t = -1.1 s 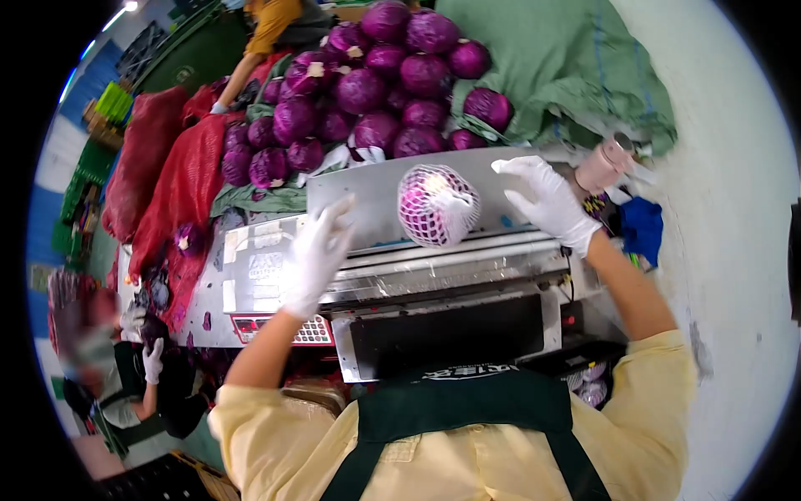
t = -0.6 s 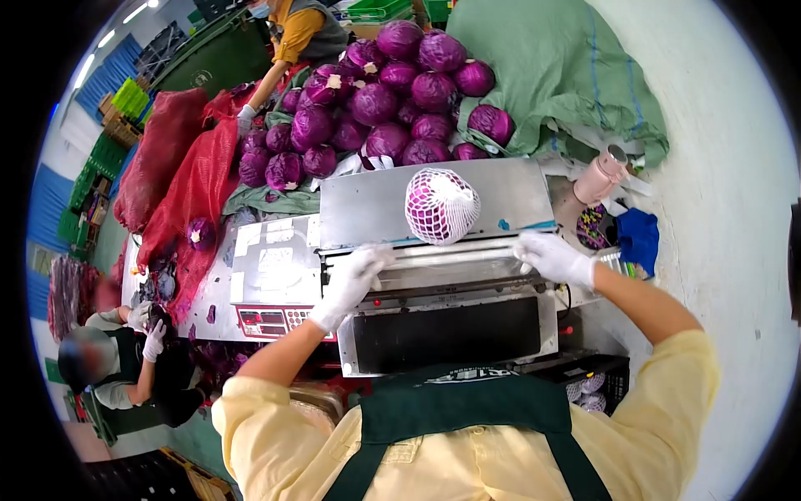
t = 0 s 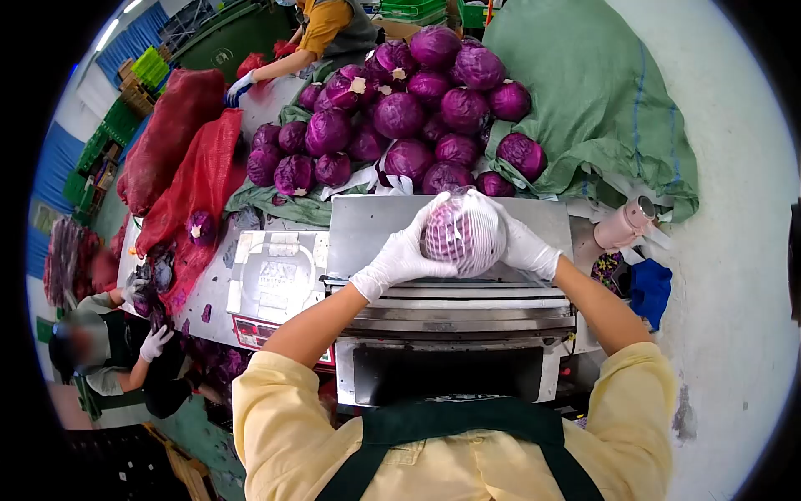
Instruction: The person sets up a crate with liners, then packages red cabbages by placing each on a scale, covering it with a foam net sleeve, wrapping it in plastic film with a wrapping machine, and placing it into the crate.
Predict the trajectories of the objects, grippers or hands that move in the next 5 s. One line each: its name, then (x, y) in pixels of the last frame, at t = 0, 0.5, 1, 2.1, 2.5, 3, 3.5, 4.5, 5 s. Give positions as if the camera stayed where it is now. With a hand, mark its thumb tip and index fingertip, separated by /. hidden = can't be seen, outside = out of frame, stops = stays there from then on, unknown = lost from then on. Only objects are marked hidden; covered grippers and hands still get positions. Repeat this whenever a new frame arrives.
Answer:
red cabbage in white foam net: (462, 233) (477, 387) (477, 392) outside (492, 449) (572, 473) (558, 453) hidden hidden
clear plastic film sheet: (461, 250) (460, 359) (468, 387) outside (490, 447) (573, 474) (560, 454) hidden hidden
red cabbage with pale stem: (200, 227) (200, 227) (200, 227) (200, 227) (200, 227) hidden hidden (194, 234) (191, 246)
left hand: (453, 254)/(442, 203) (455, 351)/(474, 378) (398, 395)/(405, 404) (380, 448)/(406, 436) (473, 423)/(495, 408) (590, 451)/(577, 444) (552, 465)/(548, 457) (210, 236)/(183, 221) (189, 246)/(172, 236)
right hand: (481, 250)/(477, 196) (504, 415)/(494, 404) (542, 395)/(530, 405) (370, 480)/(345, 474) (527, 440)/(505, 422) (585, 481)/(577, 467) (566, 471)/(567, 471) unknown

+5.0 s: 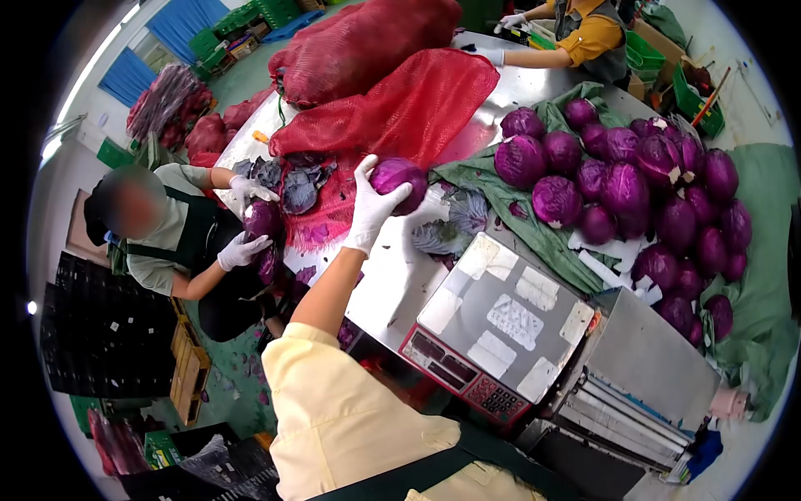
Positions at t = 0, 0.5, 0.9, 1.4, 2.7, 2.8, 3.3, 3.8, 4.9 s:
red cabbage with pale stem: (398, 185) (539, 298) (590, 276) (597, 271) (536, 320) (536, 320) (536, 320) (520, 337) (695, 461)
white foam net sleeve: hidden hidden hidden hidden outside outside (572, 387) (516, 316) (699, 457)
left hand: (416, 193)/(384, 159) (544, 346)/(567, 280) (581, 340)/(609, 276) (624, 334)/(646, 285) (673, 491)/(678, 487) (664, 498)/(665, 497) (526, 349)/(515, 339) (494, 311)/(507, 307) (711, 436)/(718, 431)

